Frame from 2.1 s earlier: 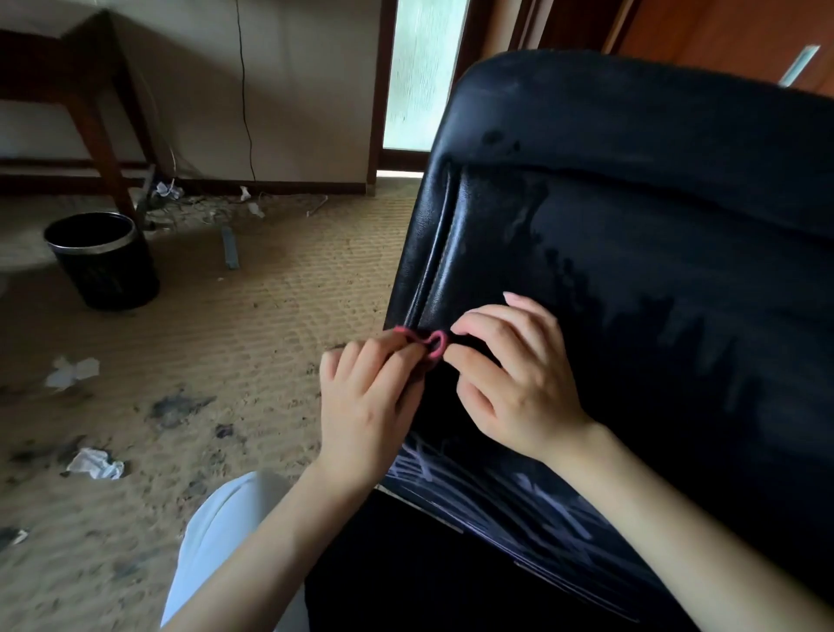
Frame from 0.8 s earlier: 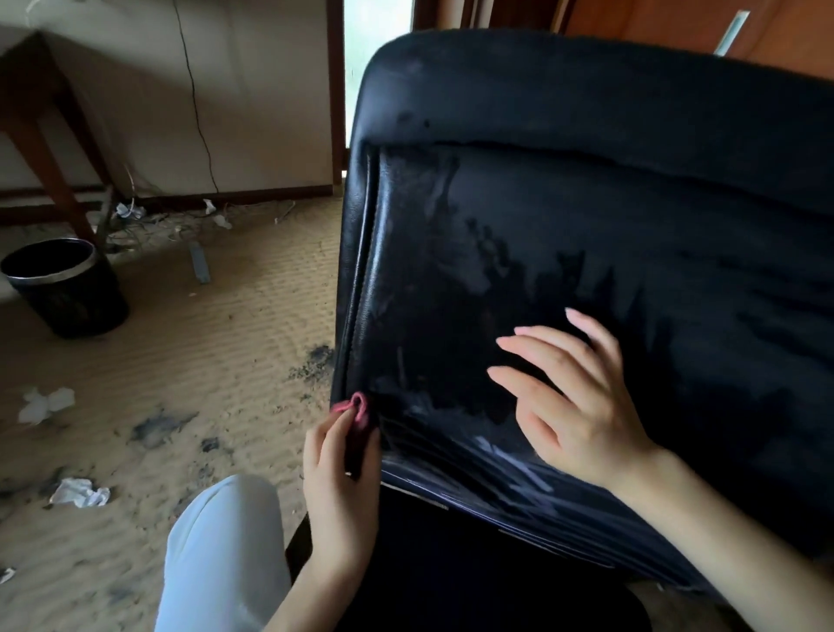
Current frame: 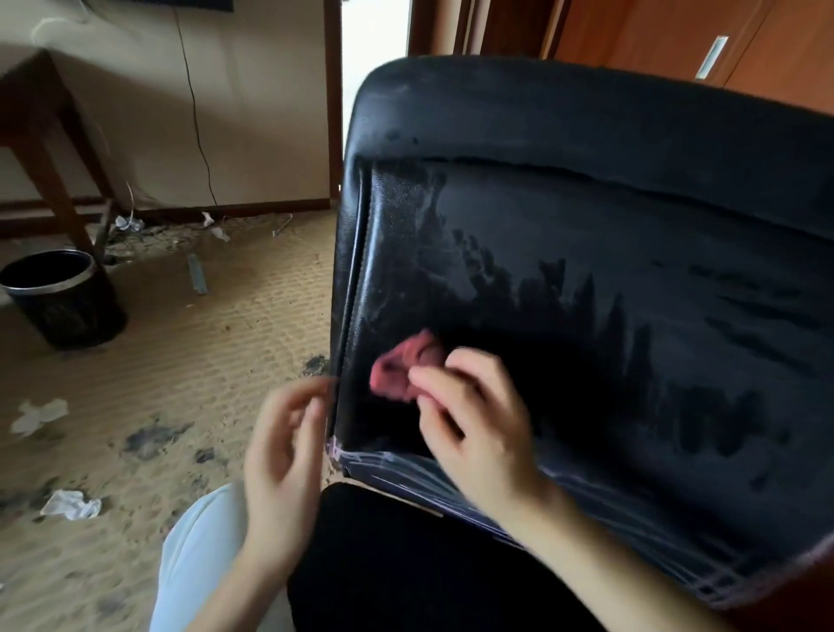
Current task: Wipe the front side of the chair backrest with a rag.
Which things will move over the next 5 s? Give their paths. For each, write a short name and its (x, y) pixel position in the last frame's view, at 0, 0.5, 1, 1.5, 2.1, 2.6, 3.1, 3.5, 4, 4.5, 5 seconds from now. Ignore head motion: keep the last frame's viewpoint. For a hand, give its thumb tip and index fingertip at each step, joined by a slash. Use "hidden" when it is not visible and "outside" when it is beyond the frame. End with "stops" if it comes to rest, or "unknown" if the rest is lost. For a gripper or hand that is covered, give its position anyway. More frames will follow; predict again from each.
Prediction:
dark red rag: (405, 366) (390, 395) (469, 425) (413, 449) (590, 528) (498, 438) (637, 538) (627, 535) (602, 537) (622, 603) (573, 587)
left hand: (328, 392)/(342, 380) (339, 390)/(337, 390) (338, 389)/(335, 390) (336, 387)/(332, 388) (333, 388)/(334, 393) (333, 386)/(336, 397) (332, 385)/(339, 393) (510, 471)/(516, 457) (601, 535)/(603, 511) (624, 546)/(598, 534) (570, 540)/(578, 533)
right hand: (429, 380)/(418, 355) (401, 410)/(391, 411) (497, 435)/(489, 443) (430, 485)/(430, 490) (626, 572)/(626, 555) (528, 463)/(522, 465) (668, 558)/(665, 566) (634, 476)/(619, 482) (621, 479)/(602, 472) (620, 530)/(624, 505) outside

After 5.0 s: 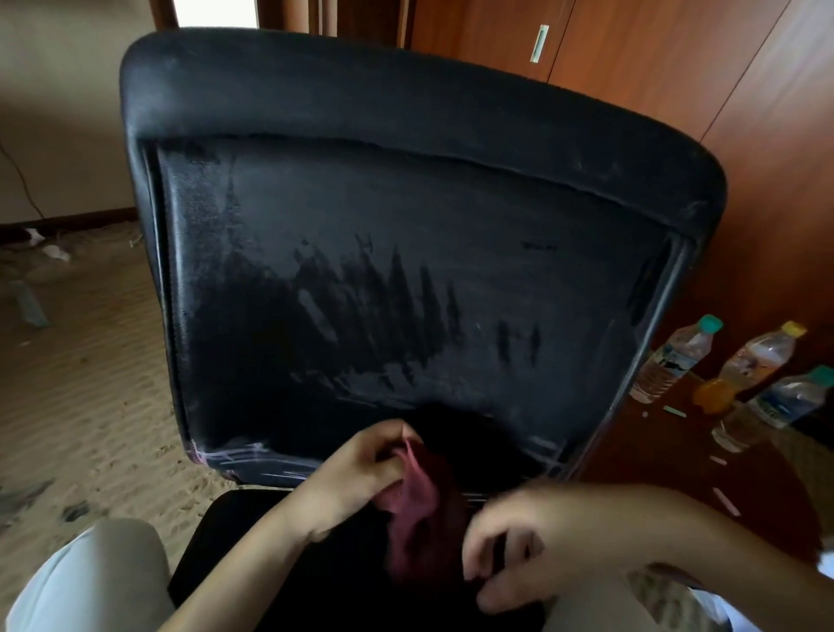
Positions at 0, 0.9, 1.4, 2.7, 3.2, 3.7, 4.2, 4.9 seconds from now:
dark red rag: (422, 511) (551, 263) (478, 409) (633, 301) (595, 422) (667, 382) (613, 418) (604, 429)
left hand: (418, 473)/(424, 464) (414, 385)/(417, 327) (388, 382)/(390, 337) (471, 421)/(493, 378) (482, 418)/(501, 376) (480, 414)/(501, 375) (482, 412)/(503, 372) (468, 415)/(501, 372)
right hand: (475, 584)/(465, 558) (512, 291)/(516, 233) (474, 446)/(457, 402) (655, 332)/(603, 297) (593, 461)/(573, 409) (664, 377)/(653, 349) (614, 396)/(624, 403) (613, 396)/(613, 394)

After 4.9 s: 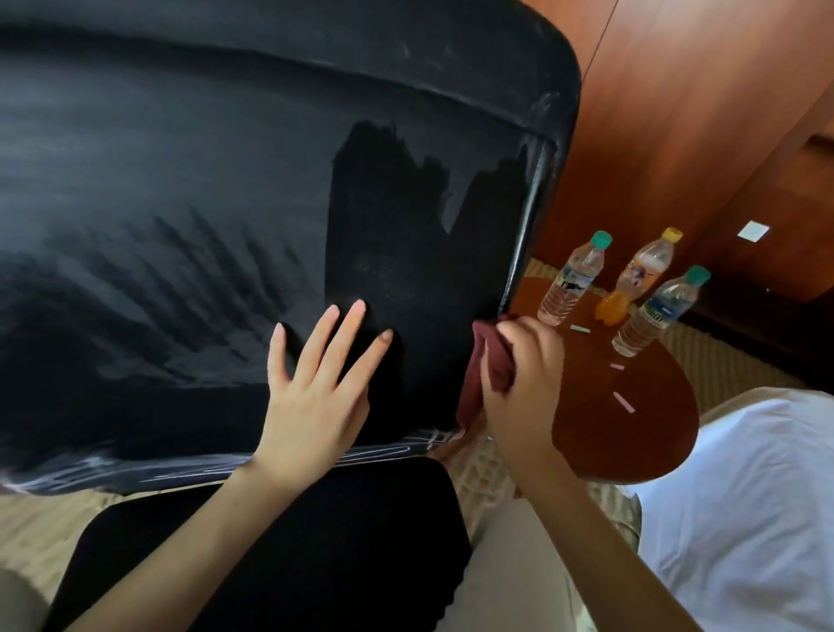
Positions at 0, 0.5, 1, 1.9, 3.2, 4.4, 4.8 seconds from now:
dark red rag: (486, 365) (451, 456) outside (178, 452) (169, 393) (258, 465) (70, 474)
left hand: (350, 375)/(377, 322) (344, 383)/(372, 329) outside outside outside outside/(5, 426) outside/(23, 471)
right hand: (490, 328)/(494, 325) (451, 445)/(452, 423) outside (163, 497)/(173, 492) (155, 430)/(170, 434) (252, 524)/(256, 521) (112, 498)/(129, 483)

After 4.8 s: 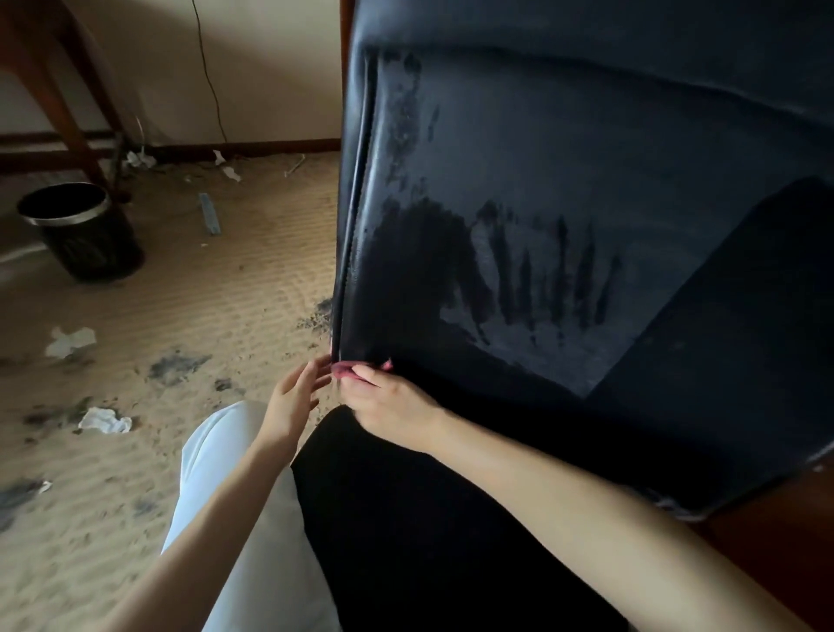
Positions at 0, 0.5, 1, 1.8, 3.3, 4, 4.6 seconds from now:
dark red rag: (354, 371) (560, 469) (593, 421) (690, 484) (595, 472) (631, 470) (617, 430)
left hand: (315, 359)/(340, 357) (341, 388)/(348, 375) (392, 418)/(409, 414) (579, 483)/(587, 465) (587, 470)/(596, 487) (559, 464)/(561, 434) (534, 457)/(522, 414)
right hand: (374, 403)/(379, 398) (563, 529)/(584, 548) (610, 439)/(624, 451) (666, 485)/(655, 504) (614, 526)/(603, 504) (645, 504)/(635, 510) (626, 448)/(618, 426)

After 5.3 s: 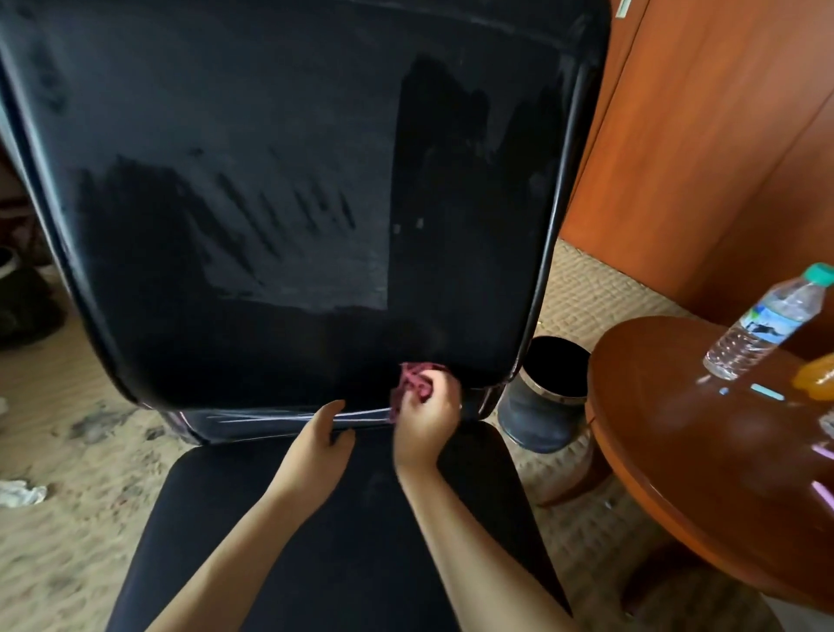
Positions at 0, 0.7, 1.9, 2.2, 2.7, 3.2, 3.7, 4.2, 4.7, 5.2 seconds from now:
dark red rag: (414, 387) (526, 370) (484, 409) (509, 407) (438, 409) (373, 391) (289, 484) (205, 483) (95, 500) outside
left hand: (349, 430)/(344, 395) (410, 406)/(405, 371) (398, 397)/(404, 369) (396, 399)/(405, 369) (344, 416)/(346, 385) (303, 438)/(307, 418) (293, 466)/(288, 459) (183, 466)/(184, 488) (49, 473)/(50, 491) outside
right hand: (417, 392)/(413, 379) (534, 350)/(540, 343) (500, 391)/(503, 385) (518, 396)/(531, 390) (446, 399)/(458, 390) (380, 381)/(389, 372) (291, 423)/(266, 458) (202, 432)/(208, 442) (165, 517)/(139, 521) outside

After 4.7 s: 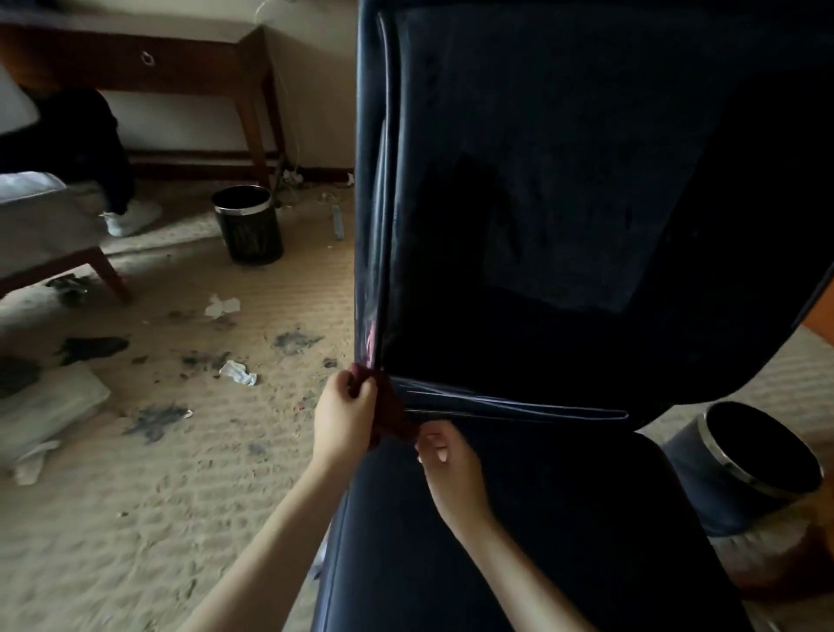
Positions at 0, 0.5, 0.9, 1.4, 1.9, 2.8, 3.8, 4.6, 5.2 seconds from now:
dark red rag: (386, 407) (321, 324) (353, 310) (358, 335) (359, 344) (329, 247) (330, 241) (313, 133) (323, 315)
left hand: (365, 374)/(367, 388) (313, 323)/(321, 304) (361, 323)/(359, 295) (367, 343)/(361, 326) (372, 355)/(366, 344) (336, 264)/(343, 257) (347, 256)/(360, 252) (326, 185)/(337, 156) (335, 354)/(340, 324)
right hand: (419, 439)/(410, 435) (339, 413)/(337, 391) (353, 469)/(356, 448) (380, 441)/(383, 431) (384, 453)/(383, 453) (289, 6)/outside outside (296, 3)/outside outside

